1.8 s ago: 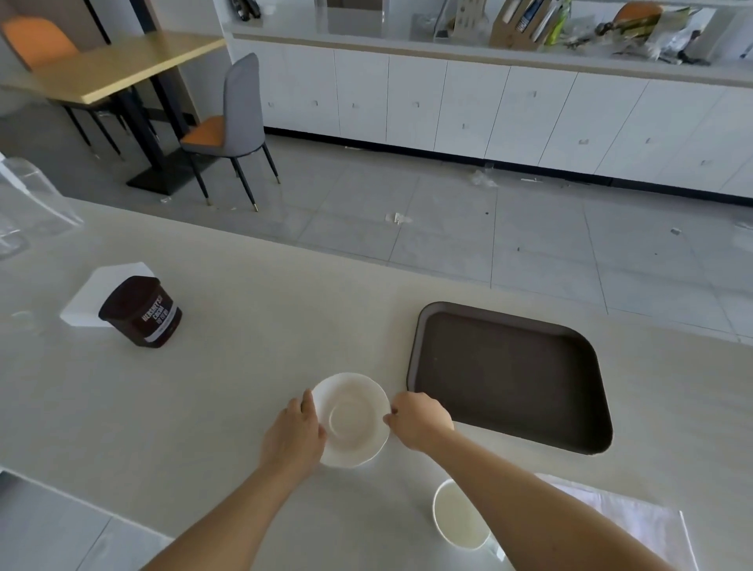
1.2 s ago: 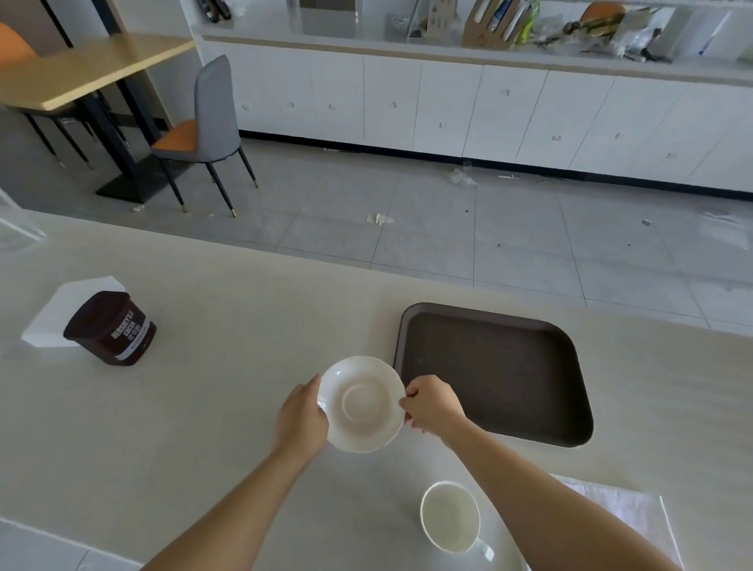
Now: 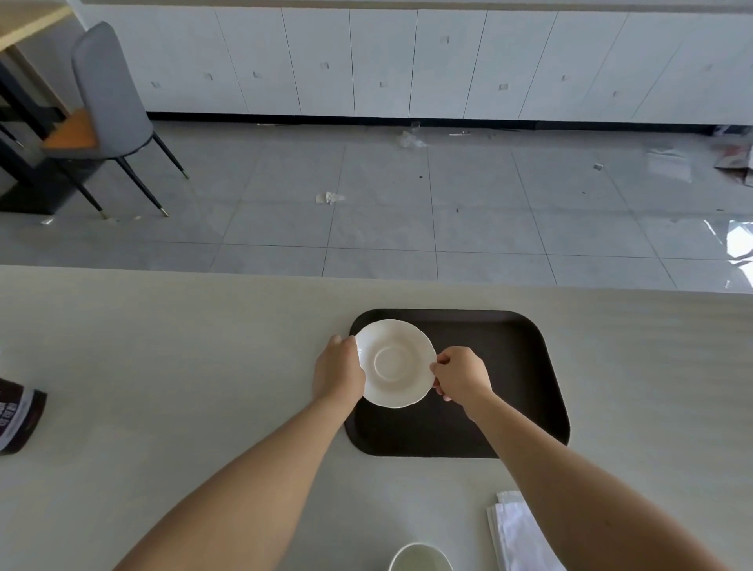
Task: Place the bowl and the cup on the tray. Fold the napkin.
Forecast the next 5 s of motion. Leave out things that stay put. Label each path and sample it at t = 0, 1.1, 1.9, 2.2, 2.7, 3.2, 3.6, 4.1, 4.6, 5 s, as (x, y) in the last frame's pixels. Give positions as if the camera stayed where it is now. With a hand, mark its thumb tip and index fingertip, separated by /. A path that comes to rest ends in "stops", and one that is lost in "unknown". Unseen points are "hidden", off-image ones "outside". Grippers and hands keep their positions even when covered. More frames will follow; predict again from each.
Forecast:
white cup with handle: (420, 559) (420, 559) (420, 559) (414, 570) (447, 472) (473, 390) (468, 388) stops
left hand: (343, 364)/(353, 359) (322, 426)/(317, 401) (336, 447)/(318, 412) (336, 446)/(318, 411) (337, 444)/(319, 409) (337, 443)/(317, 409) (337, 444)/(318, 408) (337, 445)/(318, 409) (366, 505)/(355, 461) outside
right hand: (439, 366)/(433, 371) (455, 420)/(454, 416) outside outside (479, 512)/(485, 512) (491, 414)/(498, 435) (482, 411)/(493, 441) (473, 420)/(487, 424) (530, 487)/(533, 477) outside/(615, 557)

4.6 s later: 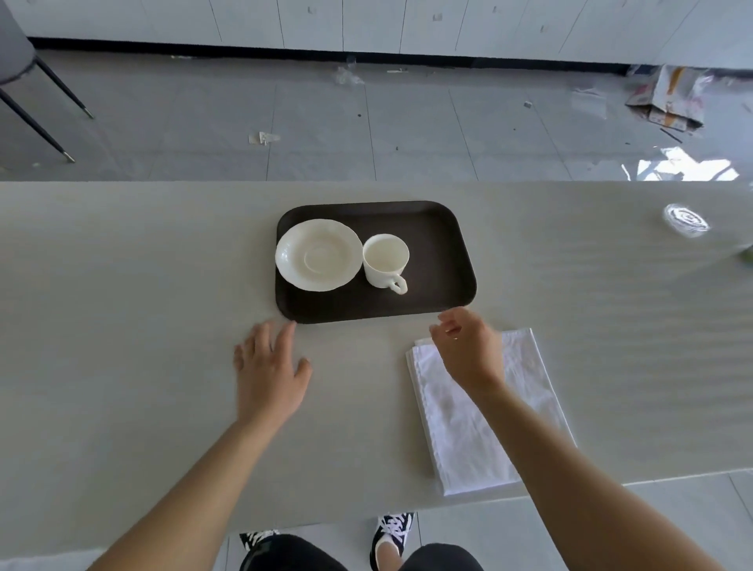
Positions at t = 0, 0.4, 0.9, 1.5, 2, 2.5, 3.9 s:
white cloth napkin: (485, 412) (485, 412) (485, 412) (491, 408) (496, 397) (492, 404) (471, 383)
left hand: (300, 363)/(287, 330) (425, 419)/(427, 390) (487, 512)/(473, 420) (449, 480)/(458, 456) (452, 419)/(445, 421) (432, 389)/(438, 391) (455, 387)/(443, 344)
right hand: (437, 324)/(441, 319) (507, 379)/(503, 368) (532, 417)/(521, 399) (574, 447)/(555, 438) (586, 474)/(558, 450) (555, 416)/(572, 432) (483, 376)/(495, 336)

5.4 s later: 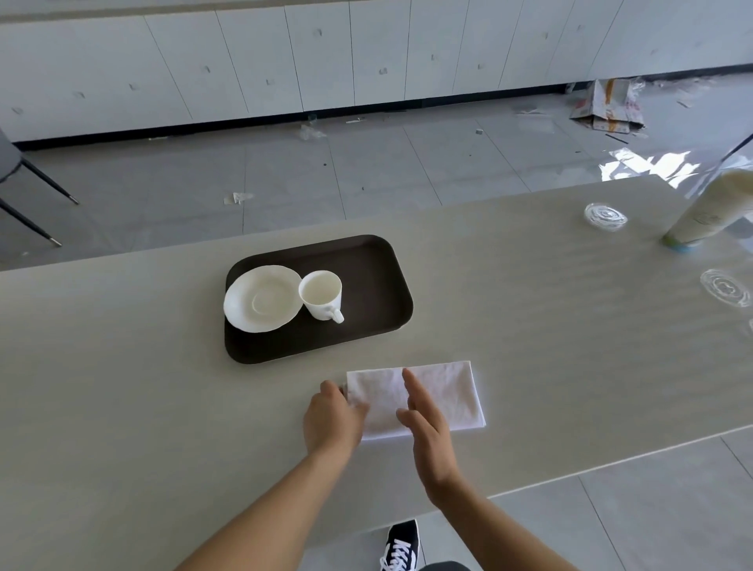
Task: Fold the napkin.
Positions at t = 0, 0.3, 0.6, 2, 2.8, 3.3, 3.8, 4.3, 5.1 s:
white cloth napkin: (414, 399) (417, 400) (417, 399) (411, 391) (431, 385) (422, 385) (410, 383) (414, 386) (419, 385)
left hand: (361, 398)/(342, 399) (359, 396)/(344, 401) (365, 402)/(353, 401) (360, 389)/(366, 385) (456, 401)/(453, 410) (445, 427)/(451, 426) (399, 429)/(420, 407) (392, 430)/(410, 420) (423, 403)/(403, 366)
right hand: (398, 419)/(401, 375) (400, 431)/(399, 385) (401, 446)/(401, 399) (477, 387)/(484, 376) (469, 406)/(462, 413) (463, 401)/(458, 408) (442, 381)/(446, 388) (436, 392)/(455, 398) (427, 394)/(427, 356)

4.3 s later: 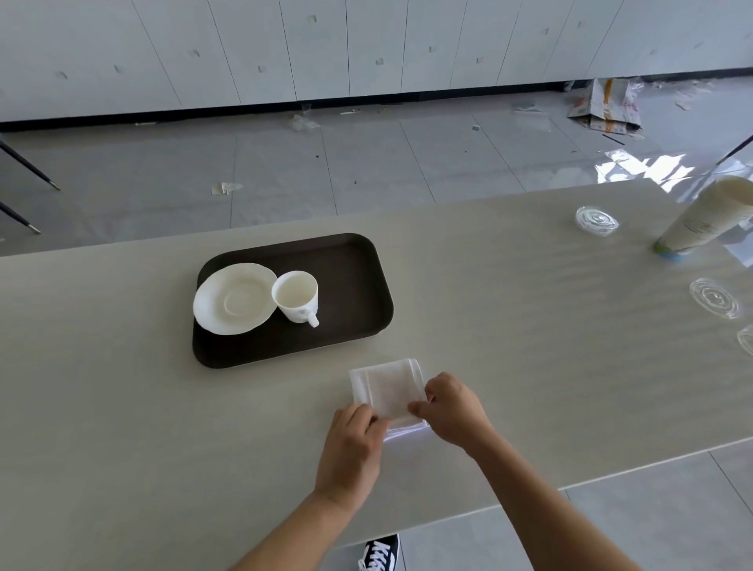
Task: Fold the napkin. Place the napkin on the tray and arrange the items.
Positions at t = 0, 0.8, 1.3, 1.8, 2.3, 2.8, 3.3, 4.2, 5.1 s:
white cloth napkin: (389, 396) (394, 394) (388, 398) (390, 400) (393, 401) (373, 368) (365, 313) (351, 254) (348, 264)
left hand: (365, 442)/(383, 431) (398, 414)/(380, 373) (367, 409)/(347, 389) (371, 425)/(366, 428) (365, 423)/(365, 411) (352, 389)/(345, 355) (341, 333)/(340, 307) (328, 268)/(335, 257) (325, 251)/(320, 244)
right hand: (412, 402)/(432, 410) (403, 405)/(405, 363) (410, 402)/(429, 371) (417, 406)/(435, 418) (418, 419)/(431, 425) (401, 384)/(412, 388) (390, 332)/(401, 336) (374, 274)/(378, 270) (368, 270)/(374, 262)

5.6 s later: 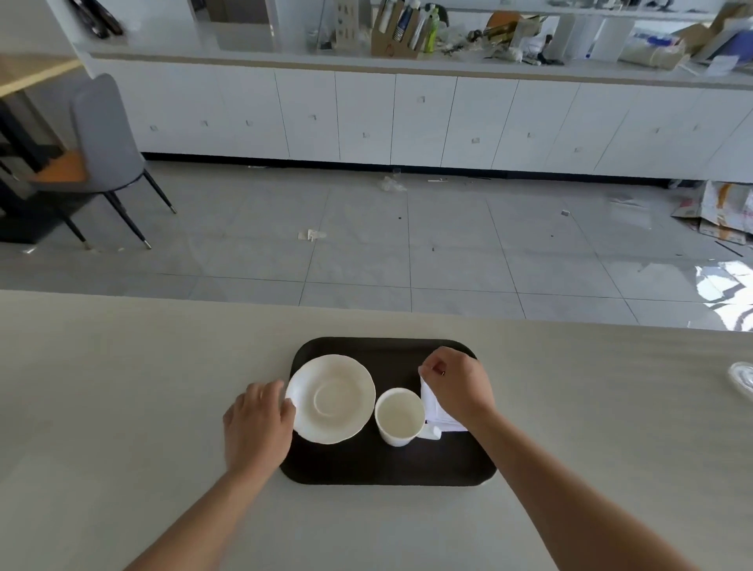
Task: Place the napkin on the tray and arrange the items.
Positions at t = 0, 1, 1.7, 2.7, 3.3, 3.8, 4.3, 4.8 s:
white shallow bowl: (331, 398) (332, 394) (333, 377) stops
white cup with handle: (400, 417) (400, 417) (400, 417) (400, 417) (400, 417) (400, 400) (396, 370) (395, 368)
left hand: (283, 405)/(278, 393) (267, 424)/(258, 403) stops
right hand: (425, 367)/(426, 373) (365, 367)/(365, 369) (362, 349)/(365, 355) (362, 348)/(366, 353) (440, 438)/(436, 423) (420, 421)/(424, 426) (401, 389)/(403, 406) (389, 391)/(397, 412)

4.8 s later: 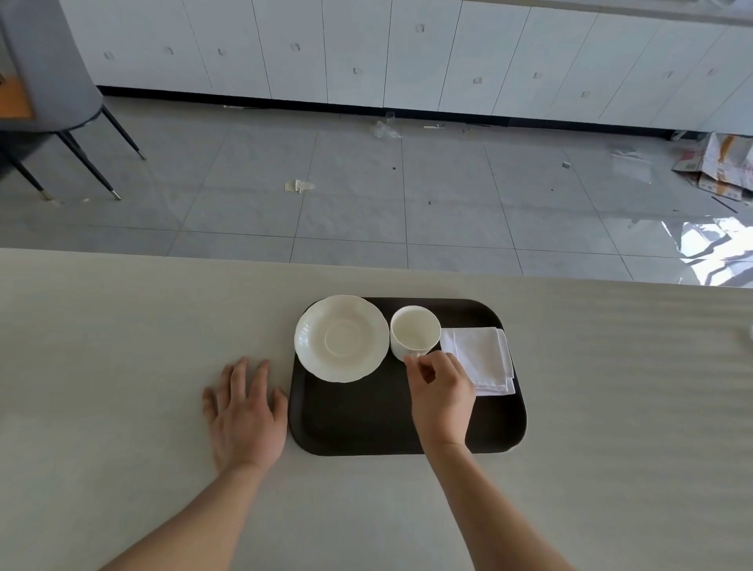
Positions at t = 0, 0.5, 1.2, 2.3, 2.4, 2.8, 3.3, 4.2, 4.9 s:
white cloth napkin: (479, 359) (479, 359) (479, 359) (474, 359) (473, 359) (471, 359) (469, 348) (463, 339) (463, 339)
left hand: (274, 394)/(259, 371) (274, 394)/(260, 371) (275, 395)/(261, 371) (471, 397)/(461, 361) (473, 400)/(465, 366) (465, 387)/(463, 381) (459, 386)/(465, 369) (479, 402)/(462, 353) (481, 411)/(455, 361)
right hand: (409, 358)/(420, 380) (411, 357)/(422, 379) (439, 371)/(447, 380) (500, 384)/(493, 365) (500, 384)/(494, 369) (505, 396)/(505, 393) (510, 394)/(512, 393) (492, 377)/(497, 376) (500, 382)/(503, 382)

